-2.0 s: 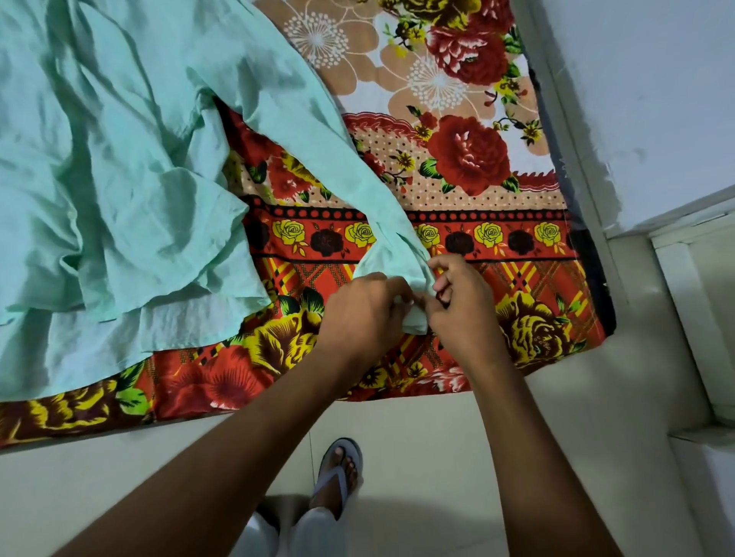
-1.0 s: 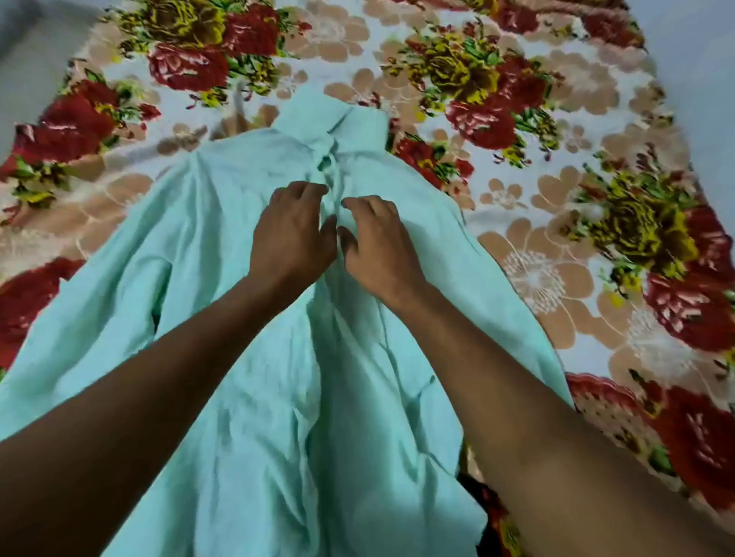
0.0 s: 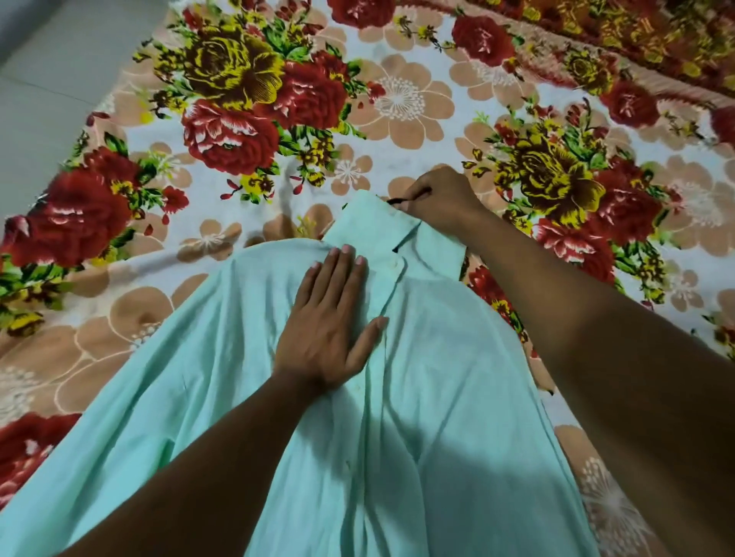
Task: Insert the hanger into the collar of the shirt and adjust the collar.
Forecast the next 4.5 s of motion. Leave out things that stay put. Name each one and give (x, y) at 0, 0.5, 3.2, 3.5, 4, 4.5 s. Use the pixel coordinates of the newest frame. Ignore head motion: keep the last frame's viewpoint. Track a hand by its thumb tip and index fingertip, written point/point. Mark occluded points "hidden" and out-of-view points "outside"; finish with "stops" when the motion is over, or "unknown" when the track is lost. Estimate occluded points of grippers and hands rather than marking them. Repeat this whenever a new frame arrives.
mint green button-up shirt: (367, 436) (368, 442) (344, 548) (340, 554) (337, 552) outside
black plastic hanger: (396, 201) (404, 205) (398, 302) (396, 303) (394, 314) (399, 317)
left hand: (376, 314)/(355, 257) (376, 314)/(357, 262) (313, 290)/(319, 281) (303, 298)/(319, 281) (350, 275)/(342, 292) (347, 267)/(348, 288)
right hand: (403, 205)/(409, 207) (399, 207)/(405, 202) (405, 274)/(412, 275) (425, 268)/(409, 278) (440, 277)/(454, 297) (482, 324)/(477, 317)

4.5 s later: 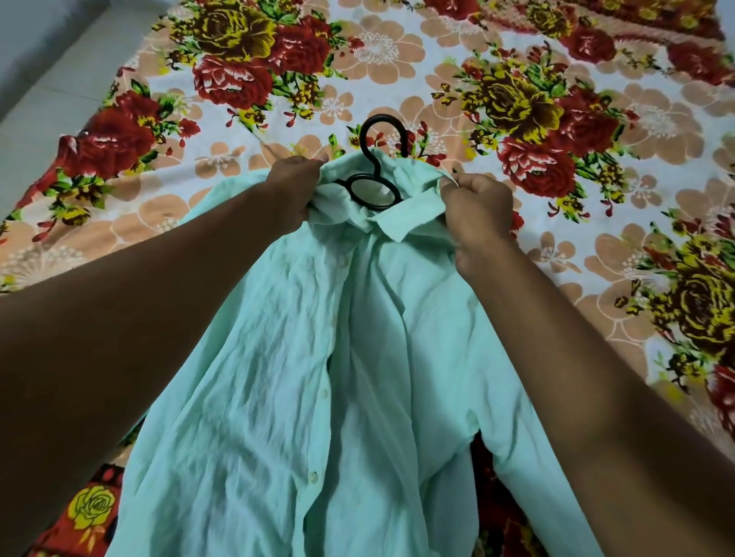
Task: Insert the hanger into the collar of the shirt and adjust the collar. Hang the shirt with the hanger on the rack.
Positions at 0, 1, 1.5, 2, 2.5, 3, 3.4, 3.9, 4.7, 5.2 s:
mint green button-up shirt: (327, 385) (328, 401) (323, 408) (324, 399) (324, 393) (323, 405) (293, 484) hidden hidden hidden
black plastic hanger: (372, 192) (369, 195) (370, 197) (371, 190) (369, 196) (380, 175) outside hidden hidden hidden
left hand: (328, 154)/(329, 170) (324, 156)/(325, 171) (341, 153)/(295, 146) (314, 187)/(324, 156) (319, 193)/(298, 177) (322, 175)/(309, 162) outside unknown
right hand: (440, 187)/(436, 185) (394, 204)/(414, 190) (399, 190)/(410, 194) (416, 190)/(423, 185) (407, 225)/(412, 207) (438, 187)/(454, 214) outside unknown

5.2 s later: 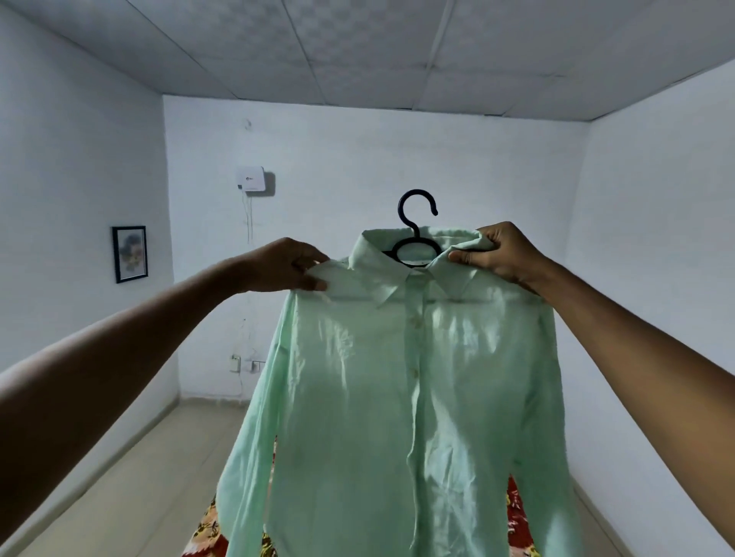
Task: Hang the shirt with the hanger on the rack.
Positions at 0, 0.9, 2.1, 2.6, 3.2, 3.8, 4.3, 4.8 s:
mint green button-up shirt: (413, 419) (403, 401) (402, 385) (384, 376) (383, 370) (384, 371) (411, 375) (351, 414)
black plastic hanger: (416, 251) (406, 232) (396, 232) (392, 238) (386, 232) (390, 236) (406, 238) (331, 250)
left hand: (324, 286)/(330, 271) (363, 237)/(327, 249) (354, 240)/(333, 249) (355, 241)/(329, 251) (353, 234)/(328, 245) (351, 239)/(343, 244) (322, 272)/(319, 265) (219, 289)/(218, 278)
right hand: (447, 256)/(475, 263) (508, 262)/(513, 256) (521, 248)/(512, 249) (493, 256)/(485, 260) (476, 280)/(477, 258) (464, 259)/(465, 264) (484, 251)/(480, 253) (419, 269)/(415, 272)

